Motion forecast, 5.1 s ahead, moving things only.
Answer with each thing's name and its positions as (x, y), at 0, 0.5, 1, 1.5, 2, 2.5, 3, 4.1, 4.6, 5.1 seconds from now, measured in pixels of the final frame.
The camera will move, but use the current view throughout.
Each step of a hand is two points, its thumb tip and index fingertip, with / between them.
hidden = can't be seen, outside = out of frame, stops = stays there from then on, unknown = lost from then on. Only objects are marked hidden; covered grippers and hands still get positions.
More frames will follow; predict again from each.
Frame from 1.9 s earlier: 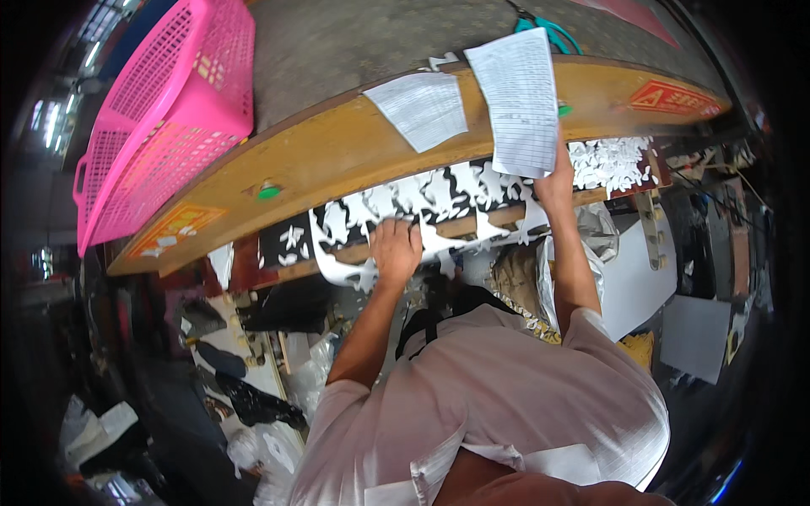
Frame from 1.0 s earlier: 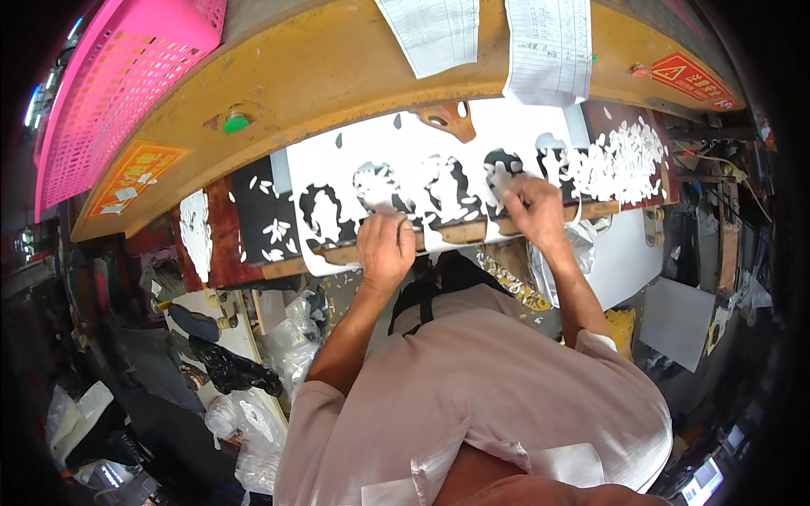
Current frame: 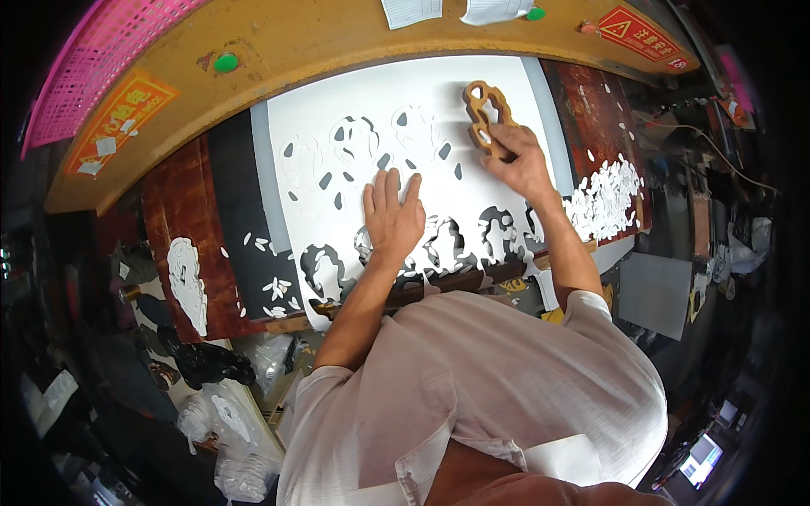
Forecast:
wooden cutting die: (489, 120) (470, 128) hidden hidden hidden (484, 114) (533, 105) (524, 105) (531, 122) hidden
large white sheet with cut-outs: (408, 158) (410, 165) (418, 170) (415, 156) (411, 183) (436, 145) (436, 145) (436, 145) (428, 152) (407, 172)
red-brown sliding press table: (405, 171) (409, 178) (428, 178) (425, 162) (419, 189) (437, 156) (437, 156) (437, 156) (434, 159) (429, 172)
left hand: (415, 205)/(415, 178) (405, 202)/(406, 176) (432, 206)/(426, 197) (431, 170)/(422, 169) (439, 219)/(432, 215) (469, 184)/(469, 153) (468, 187)/(472, 161) (465, 184)/(470, 158) (447, 174)/(451, 151) (461, 185)/(452, 180)
right hand: (484, 158)/(490, 129) (466, 165)/(469, 139) (546, 122)/(572, 99) (484, 162)/(486, 156) (495, 200)/(496, 192) (480, 150)/(477, 124) (528, 132)/(533, 112) (516, 136)/(520, 115) (530, 149)/(545, 128) (557, 146)/(588, 121)

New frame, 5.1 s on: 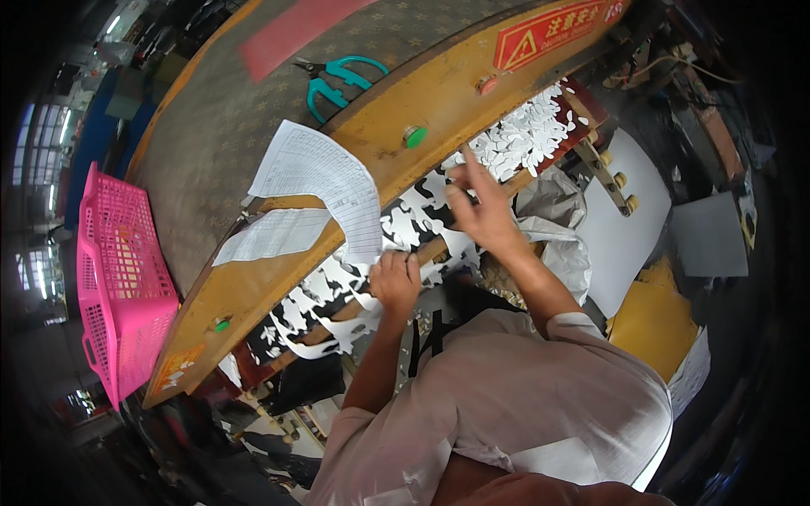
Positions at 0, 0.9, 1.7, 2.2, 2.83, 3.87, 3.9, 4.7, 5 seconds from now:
wooden cutting die: hidden hidden (400, 169) (521, 135) (516, 151) (479, 172) stops
large white sheet with cut-outs: (361, 268) (394, 238) (353, 261) stops
red-brown sliding press table: (380, 259) (413, 224) (357, 266) stops
left hand: (414, 255)/(407, 254) (420, 247)/(414, 252) (432, 249)/(431, 228) (429, 247)/(430, 231) (432, 272)/(435, 253) (402, 216)/(402, 197) (401, 216)/(402, 196) (377, 250)/(368, 232) (351, 257)/(345, 242)
right hand: (452, 190)/(468, 147) (455, 227)/(464, 226) (422, 204)/(412, 178) (544, 128)/(513, 128) (520, 166)/(524, 133) (441, 227)/(439, 222) (452, 234)/(449, 230) (471, 251)/(470, 251) (433, 234)/(418, 234)

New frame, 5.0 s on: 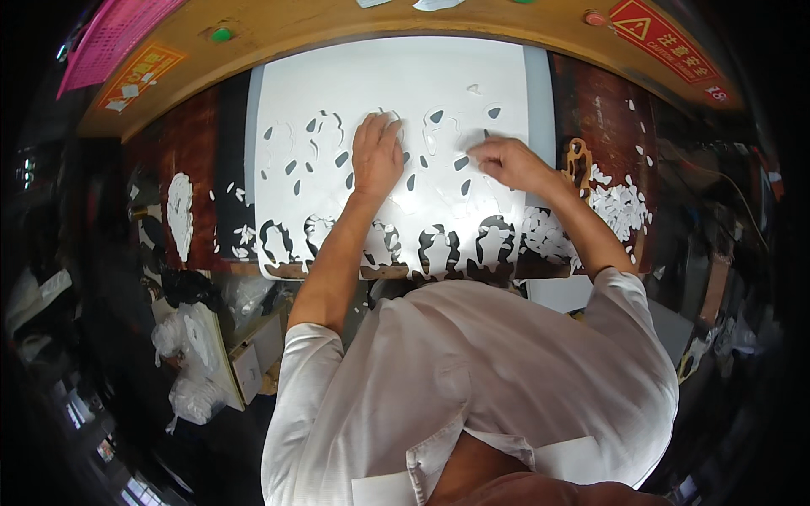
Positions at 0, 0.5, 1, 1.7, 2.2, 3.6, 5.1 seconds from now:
white cut-out shapes: hidden (497, 143) (501, 142) (463, 141) (467, 205) (441, 199) (401, 180)
left hand: (395, 143)/(401, 125) (406, 148)/(406, 130) (462, 168)/(478, 150) (422, 156)/(431, 135) (412, 144)/(432, 127) (422, 215)/(431, 217) (375, 214)/(382, 219)
right hand: (490, 179)/(476, 169) (498, 189)/(496, 183) (497, 183)/(496, 181) (468, 164)/(463, 153) (470, 226)/(466, 227) (458, 194)/(445, 187) (406, 154)/(402, 160)

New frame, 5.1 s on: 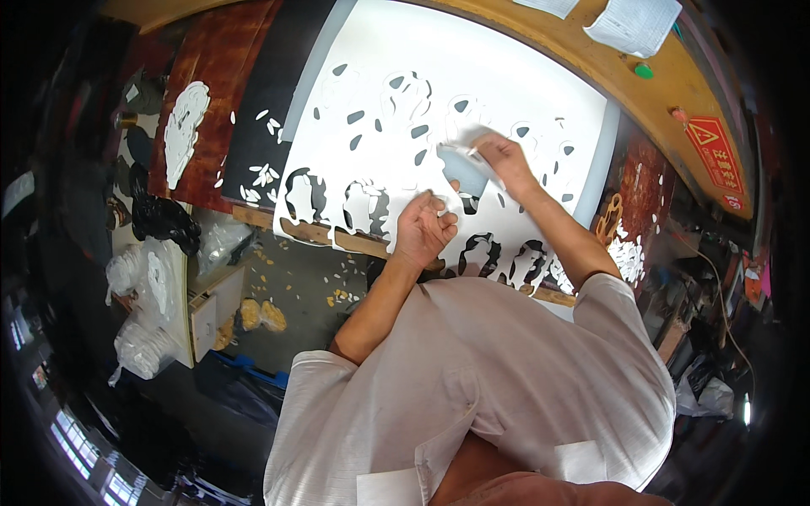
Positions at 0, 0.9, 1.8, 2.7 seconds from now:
white cut-out shapes: (466, 171) (456, 200) (401, 157) (408, 142)
left hand: (427, 195)/(435, 202) (443, 218)/(451, 222) (397, 165)/(407, 170) (409, 177)/(403, 190)
right hand: (476, 147)/(469, 151) (468, 209)/(460, 212) (405, 141)/(402, 137) (426, 103)/(416, 110)

